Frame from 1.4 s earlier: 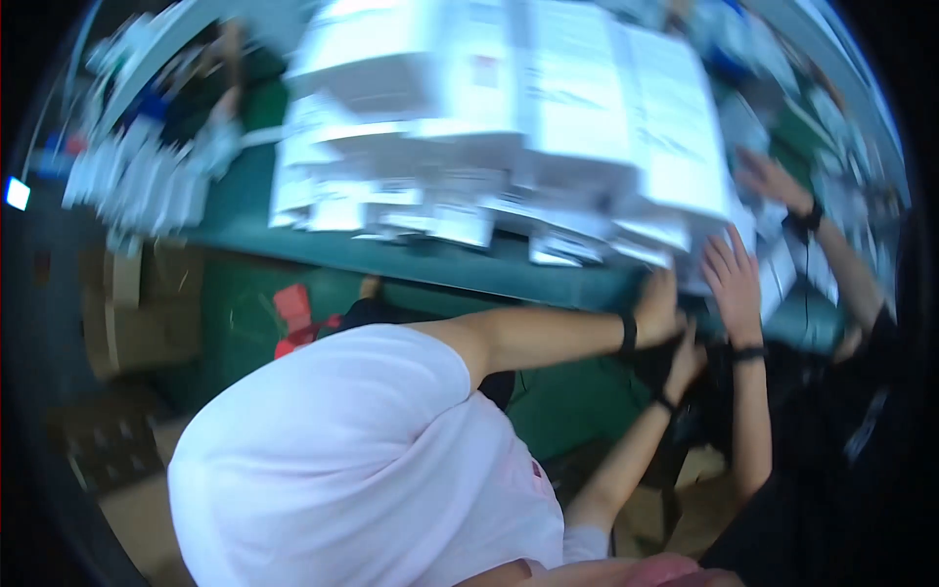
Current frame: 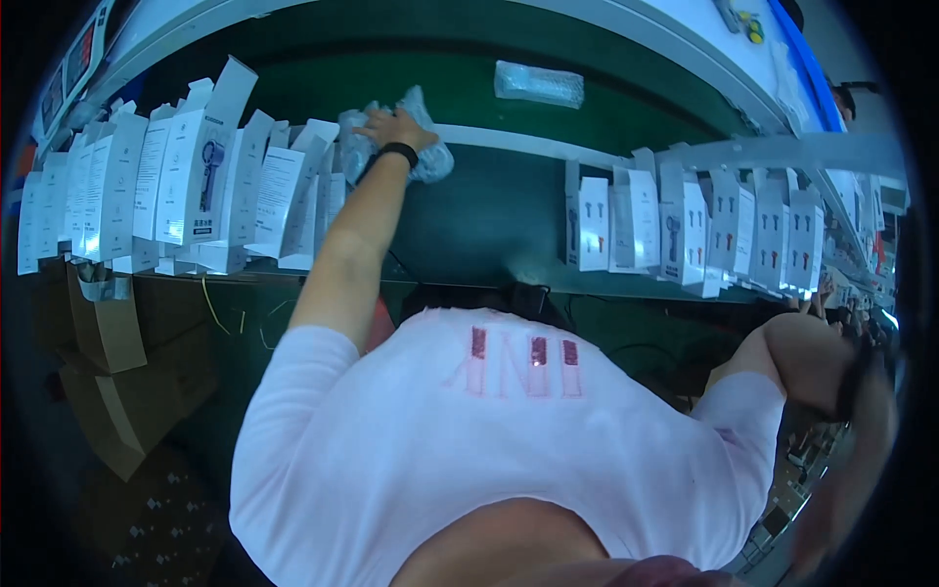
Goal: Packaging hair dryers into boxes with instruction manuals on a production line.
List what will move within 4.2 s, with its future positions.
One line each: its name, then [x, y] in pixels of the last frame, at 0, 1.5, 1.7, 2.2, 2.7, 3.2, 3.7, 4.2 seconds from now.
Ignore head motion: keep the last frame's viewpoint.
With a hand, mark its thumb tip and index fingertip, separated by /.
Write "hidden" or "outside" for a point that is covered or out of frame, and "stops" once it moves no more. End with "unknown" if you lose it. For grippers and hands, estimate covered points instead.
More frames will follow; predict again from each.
bubble-wrapped blue hair dryer: [538, 84] [593, 272] [597, 286] [659, 303] [653, 296] [651, 284] [659, 209] [558, 260]
white product box: [590, 223] hidden hidden [588, 225] [557, 217] [521, 233] [575, 308] [547, 288]
left hand: [437, 140]/[402, 109] [584, 331]/[587, 279] [564, 338]/[581, 303] [589, 200]/[539, 180] [572, 208]/[537, 158] [534, 196]/[533, 211] [599, 267]/[590, 252] [539, 269]/[542, 231]
right hand: [830, 472]/[837, 462] [619, 298]/[628, 281] [663, 289]/[703, 245] [686, 263]/[682, 252] [662, 257]/[660, 249] [670, 241]/[666, 230] [739, 193]/[737, 171] [589, 280]/[575, 259]

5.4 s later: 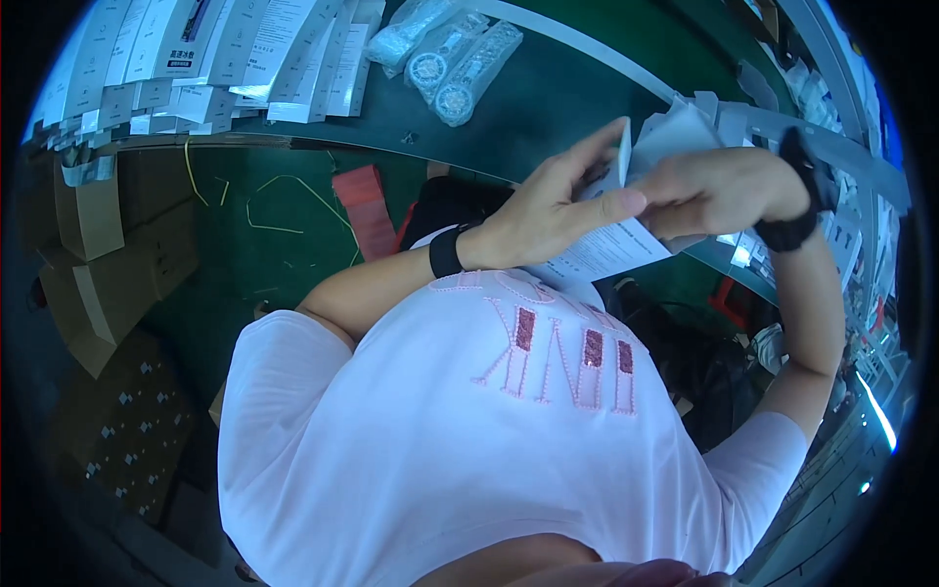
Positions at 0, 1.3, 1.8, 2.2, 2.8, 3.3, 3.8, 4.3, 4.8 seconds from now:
white product box: [613, 235] [596, 210] [597, 155] [615, 111] stops
bubble-wrapped blue hair dryer: hidden hidden hidden [730, 53] [686, 33] outside [628, 75] [706, 271] [687, 248]
open white product box: hidden hidden hidden [683, 134] [683, 134] [683, 134] [680, 148] stops
left hand: [633, 202]/[621, 134] [606, 196]/[615, 134] [585, 110]/[571, 66] [577, 139]/[560, 92] [533, 133]/[522, 103] [602, 77]/outside [611, 148]/[621, 102] [680, 139]/[654, 105] [686, 136]/[674, 120]
right hand: [652, 234]/[660, 235] [641, 198]/[628, 153] [622, 117]/[609, 89] [629, 20]/outside [693, 34]/[697, 26] [617, 23]/outside [698, 68]/outside [715, 246]/[718, 245] [694, 207]/[705, 185]

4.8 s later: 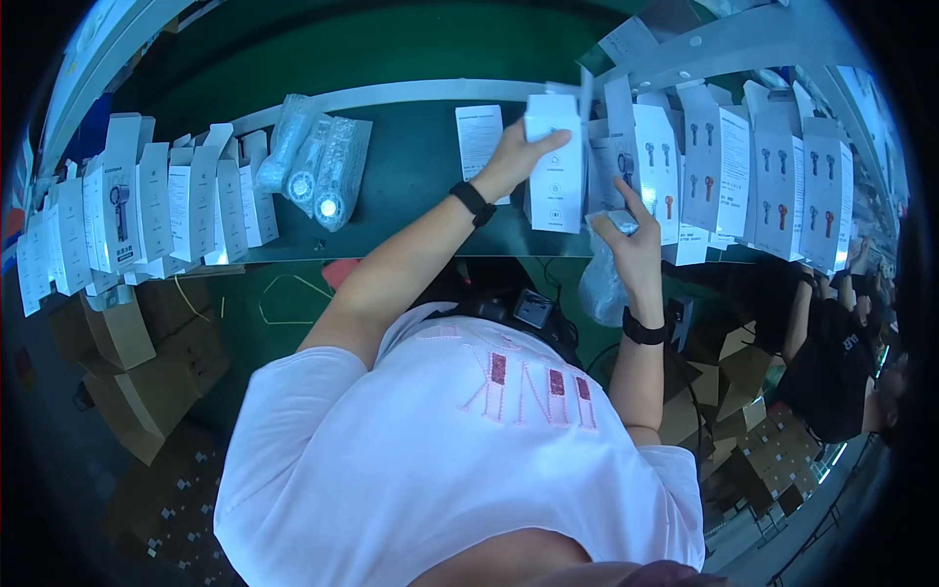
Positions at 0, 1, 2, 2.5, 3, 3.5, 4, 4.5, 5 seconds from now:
bubble-wrapped blue hair dryer: [606, 271] [596, 292] [560, 224] [522, 160] [392, 280] [218, 299] [273, 265] hidden hidden
white product box: [628, 44] [623, 14] [379, 241] [362, 312] [365, 341] [243, 310] [284, 303] [314, 316] [334, 314]
small bagged accessory: hidden hidden hidden [363, 213] [363, 213] [363, 213] [223, 192] [283, 265] [320, 272]
left hand: [567, 139]/[558, 124] [622, 52]/outside [357, 202]/[416, 198] [360, 288]/[384, 215] [319, 288]/[372, 270] [230, 287]/[250, 254] [251, 259]/[286, 202] [265, 272]/[319, 209] [289, 265]/[346, 219]
right hand: [598, 220]/[614, 184] [591, 255]/[609, 199] [556, 137]/[548, 118] [711, 237]/[497, 139] [276, 316]/[277, 237] [424, 165]/[421, 146] [248, 165]/[249, 112] [283, 246]/[283, 230] [302, 276]/[304, 265]

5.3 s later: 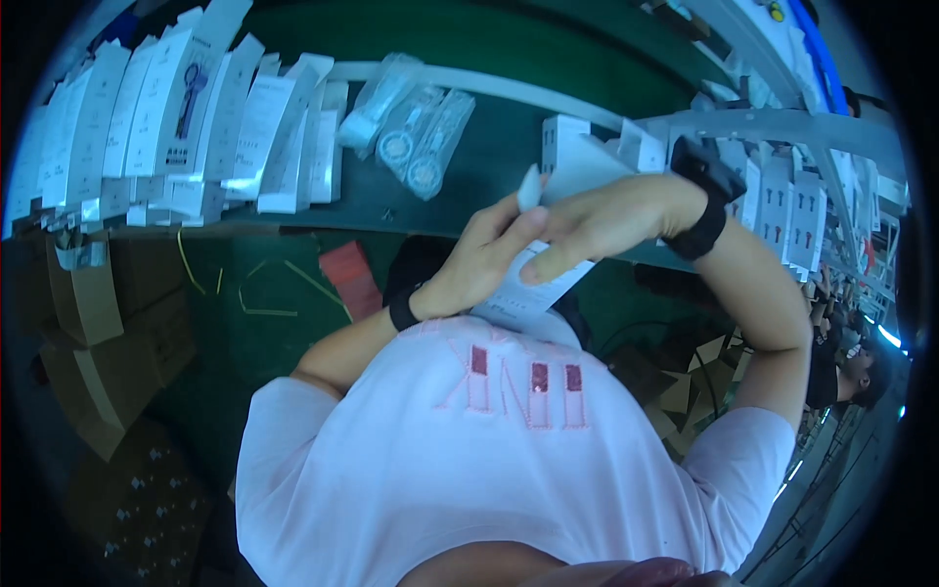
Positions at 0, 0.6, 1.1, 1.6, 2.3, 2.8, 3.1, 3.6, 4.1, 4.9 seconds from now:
white product box: [540, 276] [542, 254] [543, 262] [563, 256] [592, 256] [603, 217] [586, 164] stops
white box with dryer pictures: hidden hidden hidden hidden hidden hidden hidden hidden [664, 65] [634, 153]
left hand: [538, 210]/[547, 182] [545, 198]/[533, 156] [541, 233]/[546, 183] [570, 236]/[580, 178] [607, 231]/[611, 194] [599, 180]/[598, 154] [587, 135]/[582, 112] [589, 130]/[590, 111] [524, 132]/[508, 97] [652, 209]/[645, 158]
right hand: [532, 267]/[539, 262] [572, 196]/[579, 155] [580, 225]/[565, 195] [603, 225]/[591, 197] [628, 222]/[628, 207] [638, 189]/[647, 157] [613, 90]/[645, 57] [664, 46]/[709, 50] [679, 54]/[689, 55] [642, 235]/[686, 184]

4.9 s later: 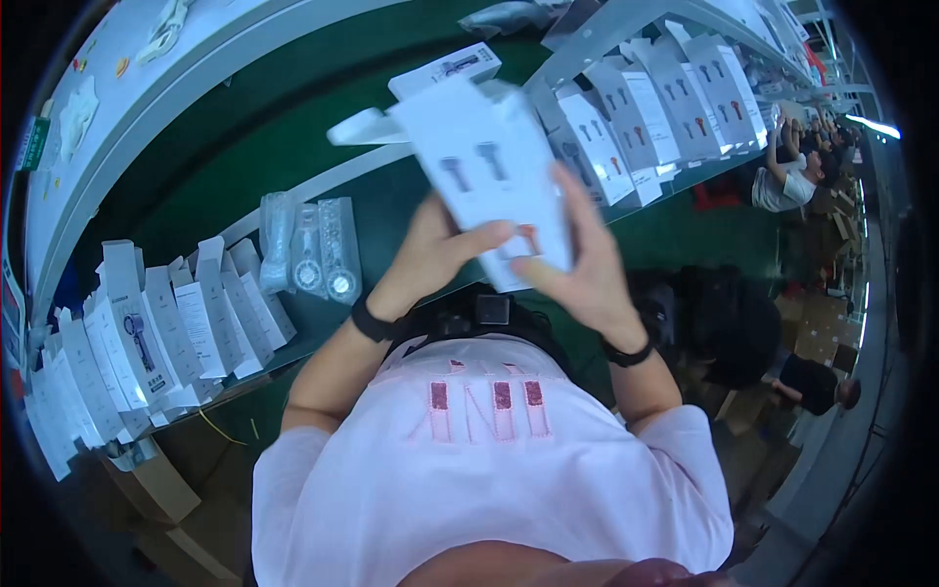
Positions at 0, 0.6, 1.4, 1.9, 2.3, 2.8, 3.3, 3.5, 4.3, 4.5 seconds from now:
white box with dryer pictures: [481, 179] [726, 141] [632, 170] [624, 139] stops
white box with purple dryer picture: hidden [571, 26] [571, 26] [541, 27] [536, 14] [502, 137] [554, 153] [552, 151] [567, 138] [567, 138]
bubble-wrapped blue hair dryer: [502, 19] [502, 19] [502, 19] [502, 19] [502, 19] [502, 19] [439, 25] [432, 30] [364, 140] [335, 169]
left hand: [512, 238]/[497, 175] [429, 104]/[407, 68] [601, 138]/[647, 130] [543, 45]/[521, 11] [536, 37]/[515, 18] [510, 159]/[476, 100] [433, 52]/[403, 13] [442, 39]/[437, 3] [316, 120]/[338, 103] [288, 153]/[310, 131]
right hand: [518, 267]/[554, 173] [724, 182]/[760, 149] [619, 199]/[643, 148] [645, 181]/[654, 148] [660, 181]/[673, 149] [524, 222]/[566, 138] [563, 209]/[573, 163] [574, 221]/[582, 184] [406, 191]/[402, 135] [358, 208]/[353, 130]

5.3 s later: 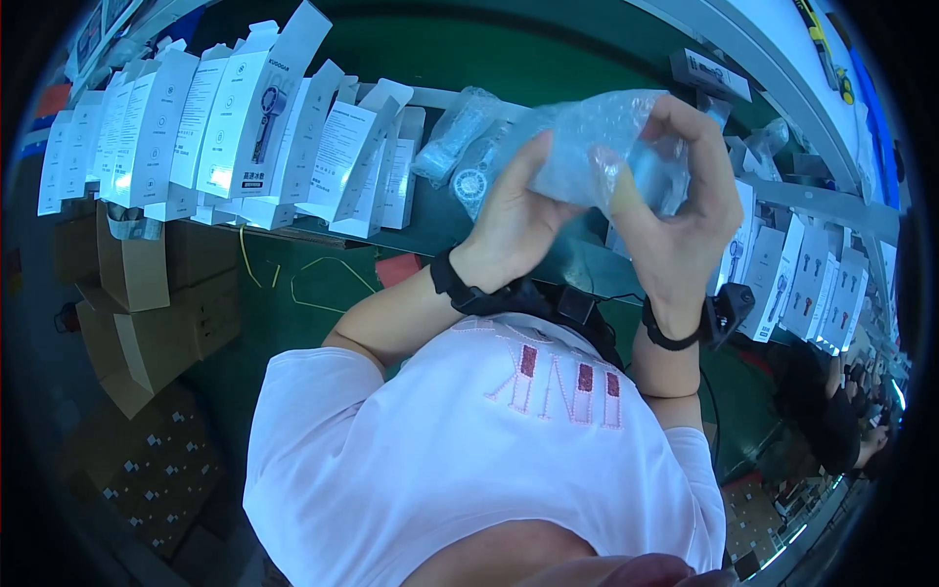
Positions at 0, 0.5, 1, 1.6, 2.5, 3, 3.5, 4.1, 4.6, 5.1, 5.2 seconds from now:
bubble-wrapped blue hair dryer: [594, 154] [540, 129] [525, 116] [539, 101] [487, 67] [483, 68] [462, 52] [443, 44] outside stops
bubble-wrapped blue hair dryer: [713, 110] [713, 110] [713, 110] [649, 94] [595, 62] [568, 60] [564, 90] [495, 45] outside outside outside
left hand: [538, 131]/[570, 126] [481, 118]/[487, 87] [537, 96]/[549, 99] [564, 81]/[564, 82] [538, 47]/[562, 44] [516, 42]/[542, 35] [492, 59]/[528, 36] [464, 42]/[471, 32] [557, 19]/[505, 20] [611, 136]/[585, 97] [615, 153]/[593, 115]
right hand: [609, 159]/[646, 105] [587, 188]/[659, 97] [618, 93]/[645, 84] [658, 92]/[672, 102] [602, 96]/[631, 37] [583, 103]/[593, 42] [540, 189]/[653, 29] [483, 63]/[484, 45] outside outside outside

